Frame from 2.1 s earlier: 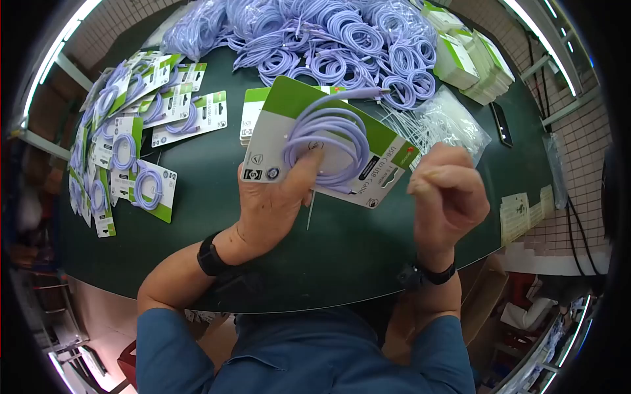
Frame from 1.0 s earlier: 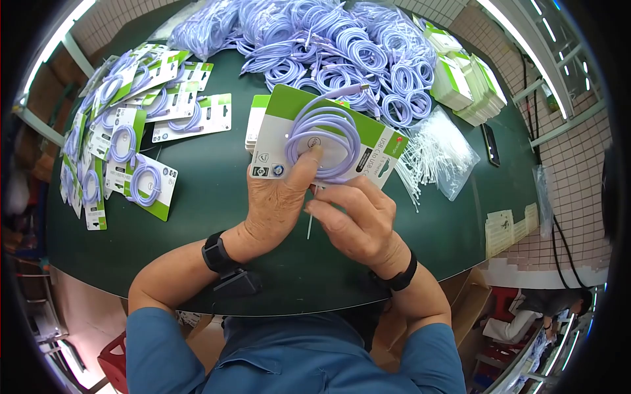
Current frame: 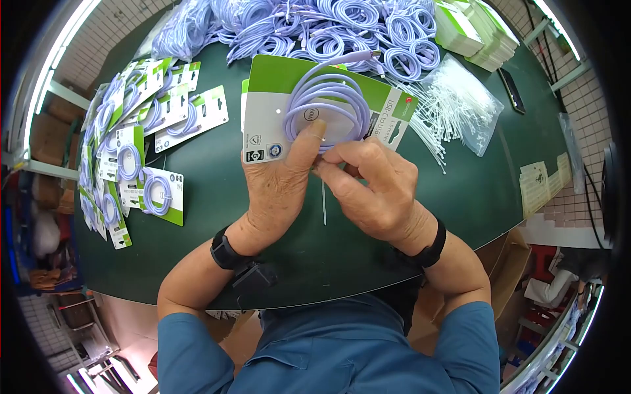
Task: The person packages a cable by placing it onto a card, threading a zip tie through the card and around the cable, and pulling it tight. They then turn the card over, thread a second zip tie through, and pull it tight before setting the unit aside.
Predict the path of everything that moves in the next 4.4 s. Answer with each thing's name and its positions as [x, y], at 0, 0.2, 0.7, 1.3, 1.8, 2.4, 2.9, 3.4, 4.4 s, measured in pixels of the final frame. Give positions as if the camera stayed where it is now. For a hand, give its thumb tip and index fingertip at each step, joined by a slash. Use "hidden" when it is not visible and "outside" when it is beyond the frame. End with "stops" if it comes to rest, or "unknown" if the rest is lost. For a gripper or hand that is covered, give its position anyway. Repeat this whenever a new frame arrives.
green and white packaging card: [327, 110] [327, 107] [327, 111] [330, 113] [331, 119] [328, 119] [319, 115] [324, 118] [334, 124]
coiled lavender cable: [326, 110] [324, 109] [320, 110] [323, 113] [332, 117] [333, 118] [327, 117] [330, 120] [336, 125]
white zip tie: [323, 197] [321, 202] [318, 207] [320, 206] [350, 138] [326, 174] stops
left hand: [319, 130]/[304, 105] [317, 126]/[302, 101] [313, 122]/[301, 97] [315, 127]/[301, 102] [323, 129]/[319, 113] [327, 131]/[322, 120] [318, 131]/[317, 119] unknown
right hand: [327, 173]/[327, 165] [326, 183]/[326, 174] [320, 198]/[320, 192] [319, 192]/[322, 186] [340, 152]/[350, 146] [341, 169]/[322, 161] [339, 184]/[330, 178] [345, 176]/[334, 176] [339, 172]/[332, 161]

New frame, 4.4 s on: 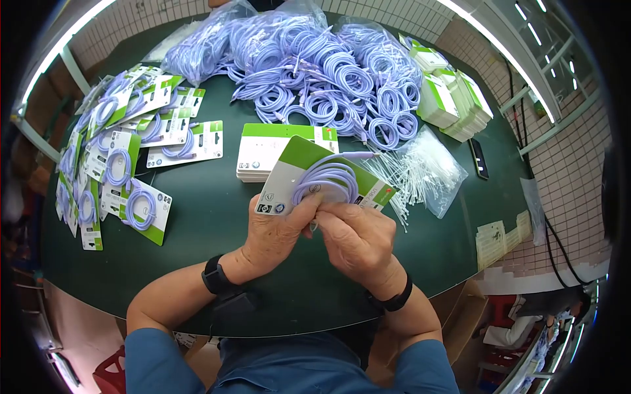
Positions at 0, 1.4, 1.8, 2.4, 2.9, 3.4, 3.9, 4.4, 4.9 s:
green and white packaging card: [324, 183] [338, 218] [340, 216] [336, 216] [331, 208] [323, 193] [333, 212] [329, 216] [333, 223]
coiled lavender cable: [326, 184] [333, 216] [332, 214] [336, 217] [326, 213] [314, 189] [325, 210] [329, 218] [333, 220]
white zip tie: [314, 225] [311, 246] [321, 240] [325, 242] hidden hidden hidden hidden [333, 201]
left hand: [317, 199]/[320, 192] [329, 215]/[314, 176] [330, 215]/[317, 180] [333, 225]/[328, 202] [326, 221]/[323, 200] [315, 203]/[303, 169] [311, 205]/[327, 174] [315, 216]/[326, 204] [317, 221]/[325, 211]
right hand: [323, 224]/[321, 214] [353, 229]/[337, 204] [361, 216]/[342, 190] [330, 222]/[323, 200] [344, 191]/[343, 195] [357, 192]/[357, 176] [351, 205]/[354, 192] [346, 210]/[348, 196] [334, 217]/[342, 205]

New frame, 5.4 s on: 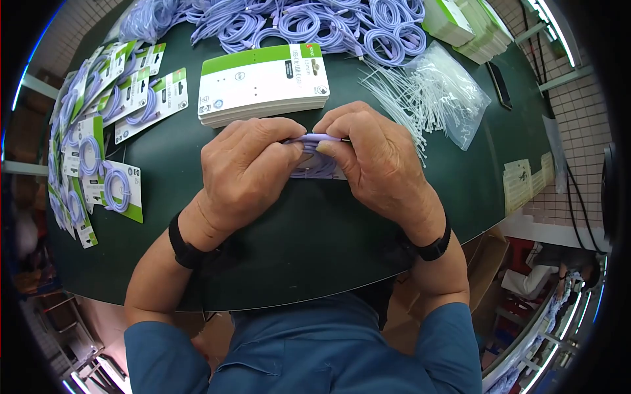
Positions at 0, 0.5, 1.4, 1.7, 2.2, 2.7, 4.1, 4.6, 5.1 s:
green and white packaging card: [314, 162] [310, 160] [306, 140] [306, 135] [303, 135] [302, 132] [303, 130] [293, 129] [314, 150]
coiled lavender cable: [314, 156] [309, 155] [309, 147] [309, 144] [307, 147] [306, 145] [306, 140] [291, 136] [313, 159]
left hand: [296, 152]/[292, 150] [291, 148]/[289, 148] [295, 143]/[295, 138] [294, 138]/[293, 135] [286, 145]/[294, 138] [287, 142]/[291, 139] [285, 146]/[287, 135] [268, 127]/[265, 122] [287, 150]/[287, 148]
right hand: [320, 144]/[335, 136] [327, 143]/[343, 137] [325, 142]/[326, 133] [321, 142]/[328, 129] [324, 138]/[326, 132] [331, 138]/[328, 133] [332, 131]/[340, 110] [396, 114]/[404, 111] [401, 103]/[407, 102]

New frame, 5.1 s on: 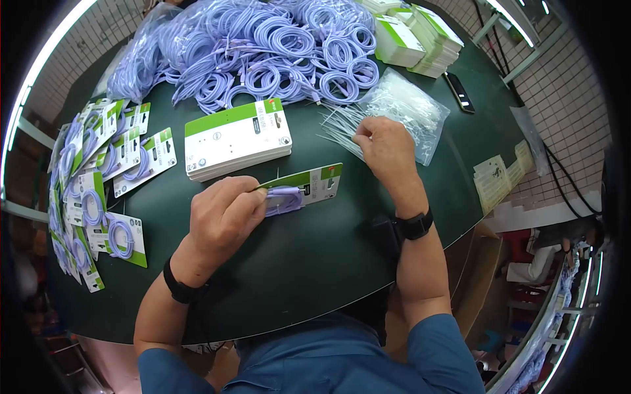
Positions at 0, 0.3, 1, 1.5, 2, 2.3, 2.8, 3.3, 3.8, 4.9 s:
green and white packaging card: [281, 193] [292, 205] [301, 216] [301, 219] [302, 220] [302, 220] stops
coiled lavender cable: [281, 201] [291, 213] [300, 223] stops
white zip tie: [278, 173] [289, 184] [299, 195] [301, 196] [301, 197] [300, 198] [300, 198] [301, 194] [301, 198] hidden
white zip tie: hidden hidden [350, 136] [322, 146] [324, 142] [318, 156] [310, 159] [299, 168] [295, 178] [301, 236]
left hand: [261, 196]/[258, 195] [272, 213]/[271, 208] [281, 221]/[280, 220] [283, 224]/[284, 221] [285, 226]/[284, 225] [285, 227]/[284, 223] [283, 224]/[285, 218] [282, 223]/[286, 213] [285, 223]/[286, 214] [283, 218]/[283, 218]
right hand: [358, 137]/[363, 134] [358, 123]/[360, 121] [347, 117]/[345, 117] [322, 143]/[313, 137] [321, 137]/[314, 142] [311, 149]/[307, 153] [309, 144]/[306, 146] [296, 158]/[295, 156] [290, 170]/[291, 169] [294, 189]/[296, 204]

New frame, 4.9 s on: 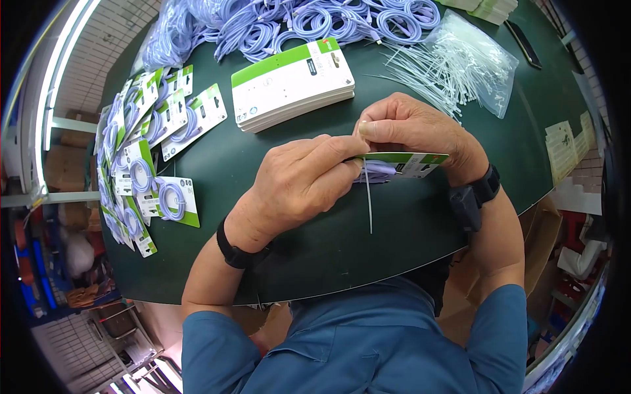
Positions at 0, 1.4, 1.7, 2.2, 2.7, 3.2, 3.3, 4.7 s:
green and white packaging card: [373, 165] [355, 165] [362, 169] [362, 174] [363, 173] [369, 178] [369, 178] [358, 178]
coiled lavender cable: [372, 172] [346, 170] [354, 172] [354, 175] [355, 175] [362, 180] [362, 181] [350, 179]
white zip tie: [368, 189] [341, 111] [349, 121] [348, 123] [351, 129] [347, 130] [347, 130] [350, 181]
left hand: [347, 167]/[347, 167] [335, 155]/[331, 143] [342, 157]/[340, 147] [337, 160]/[339, 147] [333, 162]/[338, 149] [339, 167]/[341, 155] [340, 167]/[342, 155] [336, 161]/[343, 146]
right hand: [360, 133]/[362, 151] [355, 143]/[354, 128] [355, 152]/[340, 117] [358, 154]/[342, 130] [349, 137]/[350, 130] [348, 125]/[349, 122] [347, 125]/[350, 123] [354, 183]/[332, 172]

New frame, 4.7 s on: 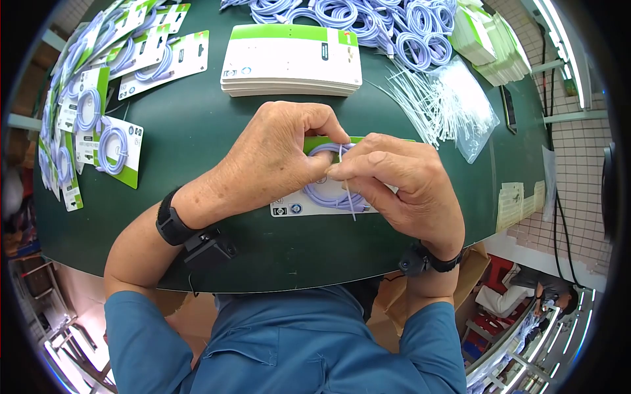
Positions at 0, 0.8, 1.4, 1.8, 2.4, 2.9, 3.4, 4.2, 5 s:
green and white packaging card: [343, 179] [343, 167] [342, 168] [341, 162] [360, 170] [362, 174] [360, 191] [348, 199] [345, 76]
coiled lavender cable: [335, 178] [335, 168] [334, 168] [332, 164] [346, 172] [348, 175] [348, 192] [342, 202] [333, 100]
white zip tie: [336, 205] [336, 198] [336, 199] [335, 192] [346, 207] [347, 208] [341, 214] [352, 160] [369, 108]
white zip tie: [345, 181] [355, 148] [349, 146] [338, 141] [347, 141] [344, 145] [361, 130] [341, 151] [302, 86]
left hand: [326, 155]/[337, 142] [316, 145]/[333, 129] [316, 146]/[332, 133] [321, 142]/[335, 131] [318, 141]/[341, 128] [320, 147]/[338, 135] [330, 176]/[363, 158] [338, 208]/[339, 196] [300, 80]/[297, 68]
right hand: [345, 183]/[332, 167] [356, 163]/[361, 170] [354, 169]/[355, 162] [349, 157]/[354, 152] [396, 159]/[353, 124] [388, 159]/[352, 137] [365, 130]/[372, 129] [360, 143]/[356, 142] [402, 99]/[393, 66]

